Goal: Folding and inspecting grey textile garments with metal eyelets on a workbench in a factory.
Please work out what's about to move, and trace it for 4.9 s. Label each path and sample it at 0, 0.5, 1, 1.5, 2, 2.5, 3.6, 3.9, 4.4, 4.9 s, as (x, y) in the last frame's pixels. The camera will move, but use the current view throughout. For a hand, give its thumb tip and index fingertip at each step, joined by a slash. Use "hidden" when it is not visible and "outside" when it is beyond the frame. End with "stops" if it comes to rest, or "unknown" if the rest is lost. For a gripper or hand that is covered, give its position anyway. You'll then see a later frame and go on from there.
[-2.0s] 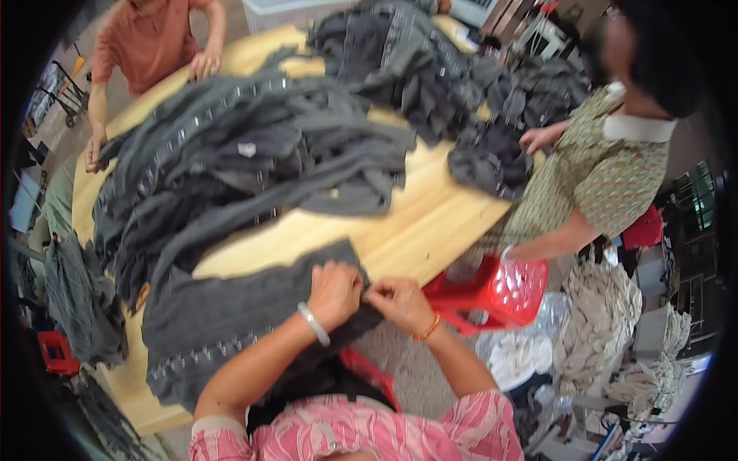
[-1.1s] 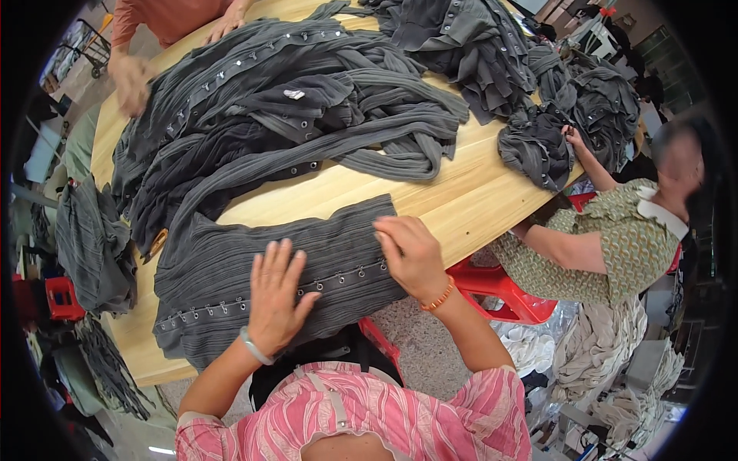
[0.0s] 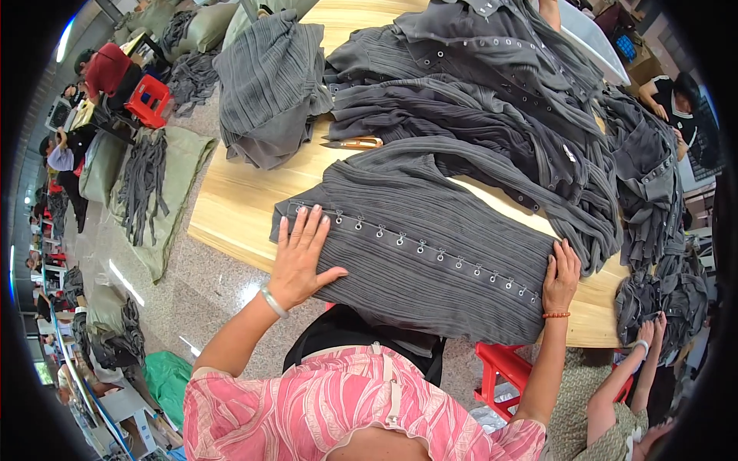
grey ribbed cardigan with metal eyelets: (421, 242) (418, 252) (423, 258) (405, 277) (409, 247) (382, 199) (407, 240) (442, 256) (458, 259) (431, 243)
left hand: (346, 274)/(328, 218) (316, 277)/(322, 241) (312, 283)/(337, 274) (320, 284)/(344, 271) (333, 286)/(348, 267) (380, 216)/(374, 217) (330, 230)/(327, 228) (333, 227)/(330, 224) (392, 252)/(399, 237) (399, 253)/(404, 242)
right hand: (554, 258)/(558, 242) (454, 349)/(457, 342) (442, 407)/(447, 399) unknown

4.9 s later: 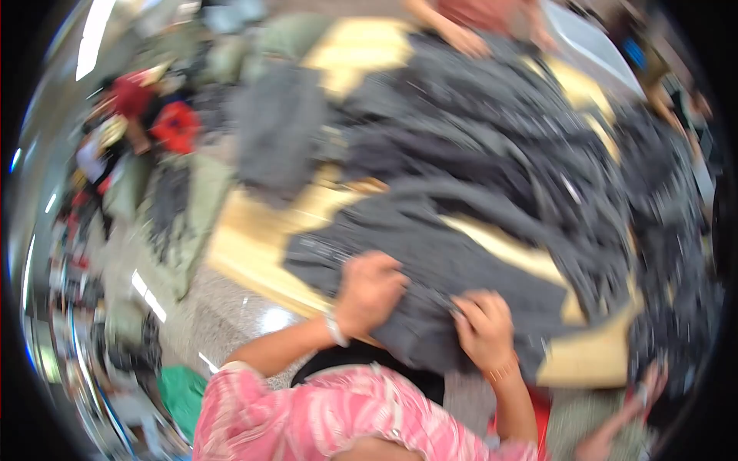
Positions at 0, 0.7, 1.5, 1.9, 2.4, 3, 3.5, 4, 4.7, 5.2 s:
grey ribbed cardigan with metal eyelets: (432, 282) (428, 260) (442, 290) (463, 299) (468, 301) (451, 297) (457, 292) (448, 292) (436, 294) (448, 299)
left hand: (402, 291)/(406, 281) (426, 331)/(441, 290) (400, 334)/(415, 291) (401, 335)/(417, 293) (403, 333)/(419, 293) (410, 334)/(428, 294) (380, 248)/(388, 220) (376, 207)/(386, 185) (369, 244)/(374, 239) (361, 248)/(374, 237)
right hand: (462, 317)/(461, 303) (508, 320)/(507, 303) (601, 325)/(604, 323) (617, 340)/(622, 342) (620, 339)/(628, 342) (451, 331)/(460, 308) (578, 289)/(585, 276) (619, 285)/(625, 273) (669, 321)/(674, 310) (660, 327)/(669, 306)

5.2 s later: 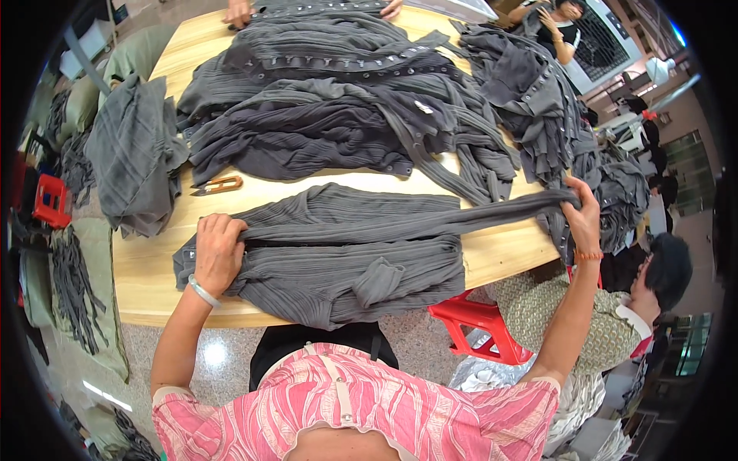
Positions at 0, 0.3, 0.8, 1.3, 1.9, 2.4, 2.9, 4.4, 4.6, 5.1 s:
grey ribbed cardigan with metal eyelets: (334, 254) (333, 249) (338, 250) (340, 250) (339, 254) (311, 256) (303, 258) (413, 254) (397, 245) (366, 258)
left hand: (237, 244)/(243, 228) (233, 247)/(235, 235) (234, 246)/(240, 238) (234, 250)/(240, 235) (229, 264)/(225, 241) (217, 266)/(202, 242) (205, 268)/(180, 246) (361, 291)/(342, 239) (356, 269)/(330, 244) (334, 250)/(325, 228)
right hand: (565, 198)/(566, 178) (584, 174)/(592, 182) (561, 206)/(562, 206) (562, 197)/(565, 201) (340, 220)/(326, 205) (432, 224)/(433, 200) (373, 255)/(369, 229) (513, 259)/(530, 252) (437, 234)/(472, 215) (413, 258)/(432, 244)

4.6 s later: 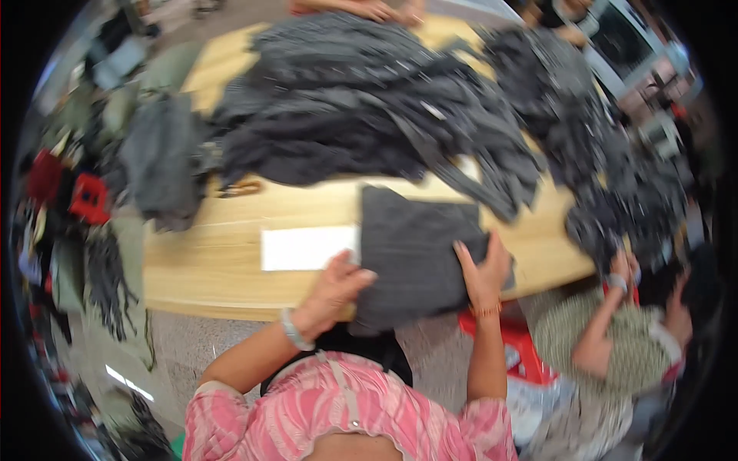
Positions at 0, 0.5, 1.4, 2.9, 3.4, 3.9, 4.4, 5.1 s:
grey ribbed cardigan with metal eyelets: (417, 256) (393, 264) (373, 269) (166, 144) stops
left hand: (373, 276)/(355, 251) (355, 256)/(350, 235) (347, 276)/(345, 256) (112, 138)/(107, 162) unknown
right hand: (463, 247)/(500, 230) (435, 271)/(458, 258) (376, 251)/(375, 238) (188, 106)/(200, 87) (176, 297)/(171, 289) (185, 321)/(180, 313) (195, 307)/(192, 303) (209, 324)/(204, 323)

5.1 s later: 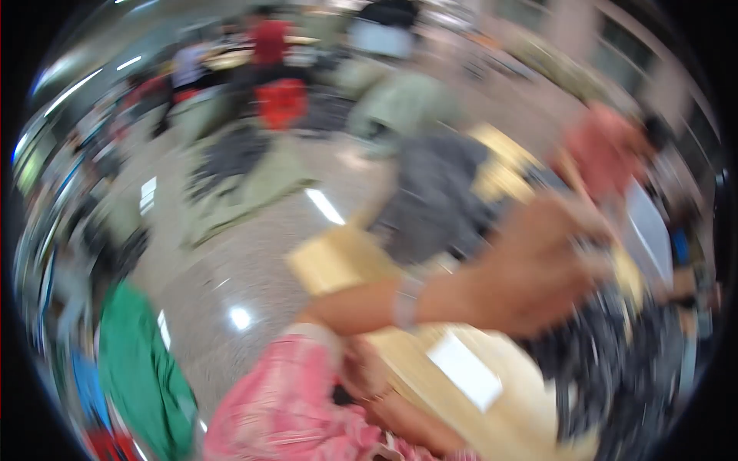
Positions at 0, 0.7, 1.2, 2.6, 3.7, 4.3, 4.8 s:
grey ribbed cardigan with dark inner side: (577, 369) (577, 369) (548, 311) (503, 355) (542, 421) (519, 362) (547, 374)
left hand: (583, 284)/(609, 270) (605, 268)/(620, 259) (494, 267)/(502, 263) (424, 367)/(446, 354) (446, 371)/(463, 360) (456, 296)/(471, 282) (457, 283)/(466, 280)
right hand: (352, 340)/(344, 332) (389, 338)/(377, 330) (553, 335)/(565, 320) (509, 398)/(517, 377) (629, 432)/(641, 426) (545, 377)/(559, 369) (579, 382)/(590, 374)

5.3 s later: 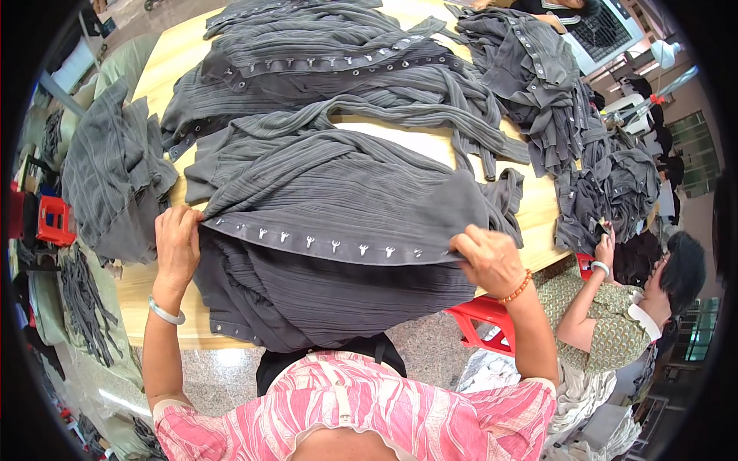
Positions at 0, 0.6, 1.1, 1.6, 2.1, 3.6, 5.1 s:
grey ribbed cardigan with dark inner side: (334, 242) (330, 242) (305, 223) (308, 240) (338, 229) (339, 225) (330, 242)
left hand: (193, 223)/(196, 217) (344, 150)/(335, 134) (359, 103)/(355, 89) (327, 145)/(314, 125) (198, 250)/(191, 220) (209, 232)/(223, 206) (236, 350)/(237, 344)
right hand: (456, 257)/(459, 251) (449, 180)/(455, 189) unknown

